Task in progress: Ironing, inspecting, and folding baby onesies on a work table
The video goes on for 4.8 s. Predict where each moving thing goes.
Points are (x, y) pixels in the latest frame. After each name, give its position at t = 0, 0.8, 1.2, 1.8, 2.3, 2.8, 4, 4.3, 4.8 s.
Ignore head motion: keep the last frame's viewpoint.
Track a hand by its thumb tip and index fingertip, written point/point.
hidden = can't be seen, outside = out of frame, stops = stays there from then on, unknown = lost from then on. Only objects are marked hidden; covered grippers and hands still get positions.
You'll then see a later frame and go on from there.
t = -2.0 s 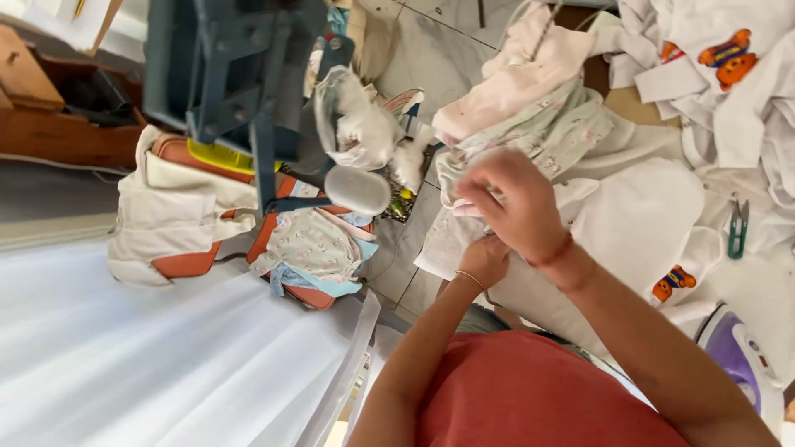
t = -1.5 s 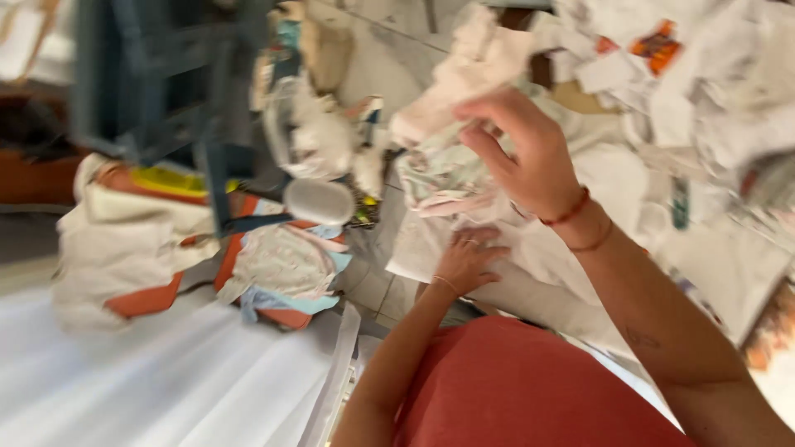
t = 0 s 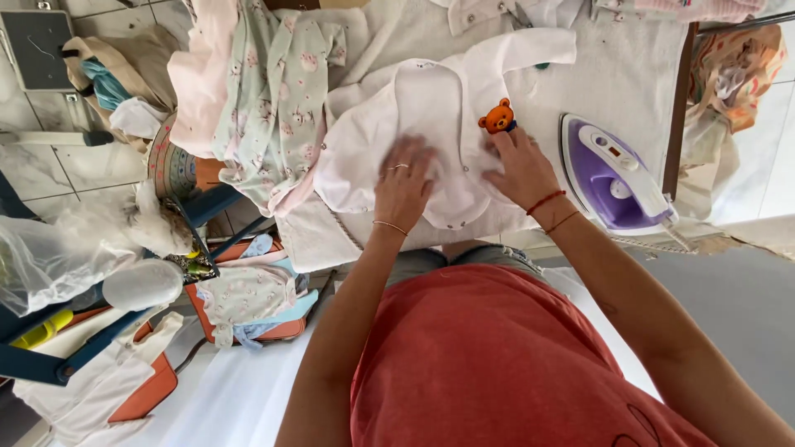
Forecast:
white baby onesie with teddy bear print: (429, 137) (449, 145) (450, 145) (427, 145) (415, 146) (426, 144) (433, 133) (434, 131) (444, 131)
purple and white clothes iron: (611, 176) (611, 176) (612, 181) (462, 163) (453, 142) (457, 186) (437, 203) (434, 180) (439, 199)
left hand: (433, 178)/(429, 151) (484, 234)/(479, 219) (454, 236)/(456, 216) (449, 240)/(444, 235) (357, 214)/(357, 211) (400, 236)/(401, 242) (372, 206)/(365, 220) stops
right hand: (489, 176)/(498, 147) (598, 89)/(600, 84) (612, 190)/(646, 168) (462, 177)/(478, 137) (450, 140)/(473, 99) (453, 188)/(469, 142) (433, 221)/(416, 179) (424, 193)/(423, 149) (429, 216)/(424, 175)

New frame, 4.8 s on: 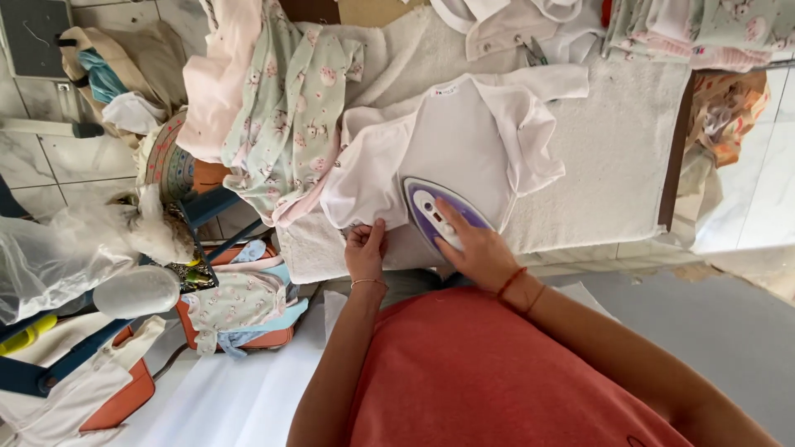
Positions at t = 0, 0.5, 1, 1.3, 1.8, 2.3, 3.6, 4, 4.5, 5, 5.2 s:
white baby onesie with teddy bear print: (450, 151) (439, 164) (452, 152) (445, 156) (451, 152) (445, 163) (479, 166) (455, 163) (456, 157) (466, 163) (463, 162)
purple and white clothes iron: (445, 220) (481, 181) (490, 181) (462, 166) (447, 191) (485, 182) (659, 209) (649, 213) stops
left hand: (380, 219)/(372, 232) (381, 222)/(371, 233) (416, 169)/(400, 169) (398, 121)/(383, 112) (386, 122)/(378, 118) (382, 125)/(377, 120) (476, 161)/(465, 160) (420, 182)/(415, 177) (499, 203)/(491, 157) (345, 200)/(322, 175) (352, 188)/(337, 178)
right hand: (434, 236)/(432, 196) (467, 194)/(464, 153) (479, 184)/(502, 150) (446, 174)/(465, 133) (429, 205)/(436, 159) (469, 180)/(488, 142) (659, 204)/(733, 179) (493, 214)/(494, 192) (513, 196)/(525, 170) (625, 127)/(634, 107) (614, 128)/(622, 104)

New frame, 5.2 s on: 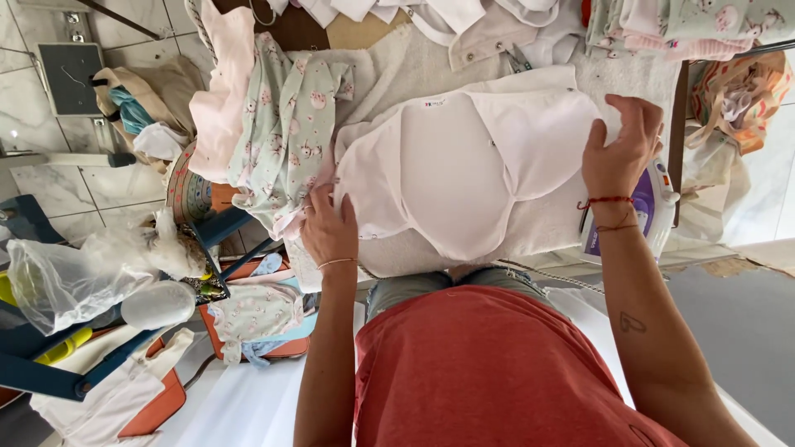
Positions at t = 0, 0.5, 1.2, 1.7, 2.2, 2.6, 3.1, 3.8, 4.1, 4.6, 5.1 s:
white baby onesie with teddy bear print: (453, 168) (455, 164) (463, 165) (451, 172) (448, 164) (455, 167) (447, 169) (458, 160) (460, 165) (463, 158) (470, 164)
purple and white clothes iron: (643, 209) (643, 209) (643, 209) (547, 218) (466, 183) (420, 158) (440, 182) (436, 188) (443, 165) (432, 193) (645, 213)
left hand: (348, 198)/(334, 189) (468, 248)/(468, 232) (457, 192)/(447, 181) (370, 162)/(378, 158) (379, 116)/(367, 114) (373, 118)/(366, 117) (369, 118)/(366, 115) (368, 116)/(367, 115) (369, 116)/(367, 116) (372, 118)/(369, 116) (462, 182)/(464, 173)
right hand: (597, 126)/(601, 102) (487, 178)/(497, 158) (637, 195)/(678, 182) (548, 224)/(561, 192) (457, 188)/(467, 155) (412, 167)/(416, 132) (432, 186)/(438, 151) (426, 200)/(427, 164) (438, 180)/(434, 146) (427, 203)/(428, 169) (652, 201)/(675, 180)

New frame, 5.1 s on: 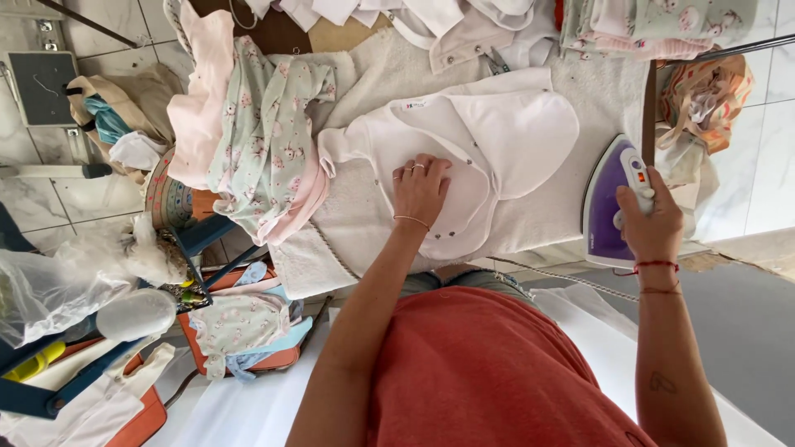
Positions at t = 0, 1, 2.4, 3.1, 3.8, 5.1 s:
white baby onesie with teddy bear print: (450, 159) (451, 161) (437, 165) (433, 161) (425, 165) (446, 171)
left hand: (443, 178)/(444, 168) (424, 176)/(423, 170) (453, 233)/(442, 233) (387, 194)/(398, 196) (384, 195)/(376, 198) (453, 101)/(443, 115)
right hand: (624, 189)/(645, 169) (473, 142)/(476, 139) (508, 123)/(521, 115) (438, 223)/(450, 213) (402, 187)/(389, 174) (489, 254)/(489, 246)

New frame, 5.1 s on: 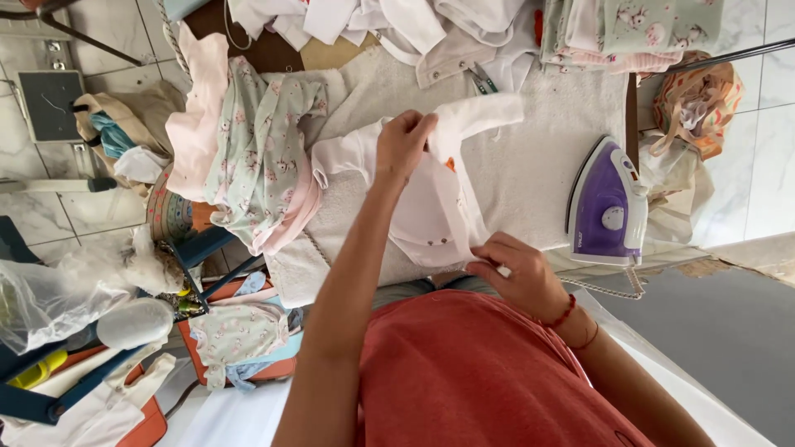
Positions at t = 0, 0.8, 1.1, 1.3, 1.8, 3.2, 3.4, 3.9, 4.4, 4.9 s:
white baby onesie with teddy bear print: (429, 186) (418, 220) (427, 216) (423, 212) (423, 203) (400, 208) (402, 208) (402, 200) (406, 206) (405, 207)
purple and white clothes iron: (607, 205) (607, 205) (607, 205) (607, 205) (607, 205) (439, 174) (489, 196) (491, 184) (478, 180) (476, 179)
left hand: (434, 121)/(426, 134) (417, 166)/(411, 160) (434, 154)/(427, 140) (425, 153)/(417, 152) (429, 136)/(414, 131) (393, 128)/(384, 132) (399, 142)/(385, 136) (451, 237)/(443, 231) (473, 234)/(470, 233) (478, 229)/(475, 233)
right hand: (469, 265)/(469, 257) (508, 231)/(511, 210) (506, 178)/(511, 177) (495, 172)/(495, 166) (559, 160)/(548, 145) (421, 175)/(425, 148) (472, 191)/(477, 164) (480, 191)/(474, 162) (469, 187)/(460, 161) (470, 189)/(462, 161)

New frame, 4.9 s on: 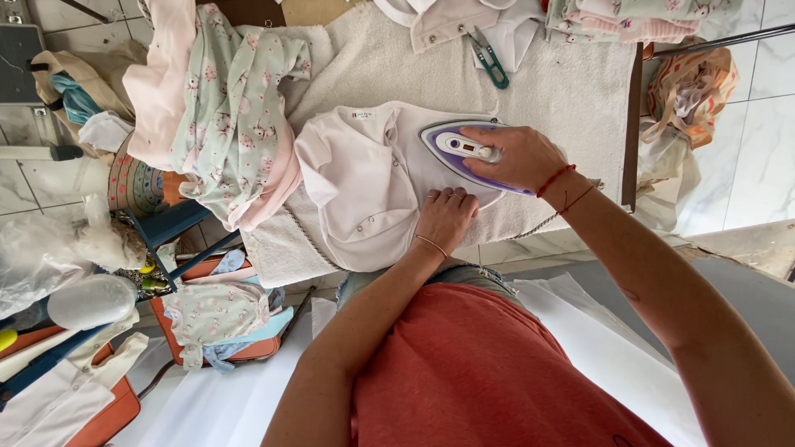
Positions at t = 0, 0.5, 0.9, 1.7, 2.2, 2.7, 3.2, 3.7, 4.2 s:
white baby onesie with teddy bear print: (395, 180) (395, 181) (400, 176) (400, 174) (401, 175) (398, 181) (396, 179) (398, 184) (421, 193)
purple and white clothes iron: (472, 153) (472, 155) (475, 198) (473, 212) (499, 169) (449, 181) (435, 178) (511, 215) (586, 182)
left hand: (472, 206)/(469, 210) (482, 211)/(480, 213) (436, 223)/(437, 226) (402, 221)/(389, 218) (406, 210)/(395, 208) (392, 114)/(377, 106) (383, 102)/(371, 104) (374, 114)/(359, 107) (424, 198)/(416, 191)
right hand: (468, 160)/(460, 129) (470, 165)/(461, 132) (471, 210)/(464, 177) (459, 219)/(456, 191) (493, 164)/(506, 136) (437, 175)/(445, 146) (424, 179)/(432, 148) (503, 216)/(501, 182) (574, 161)/(570, 107)

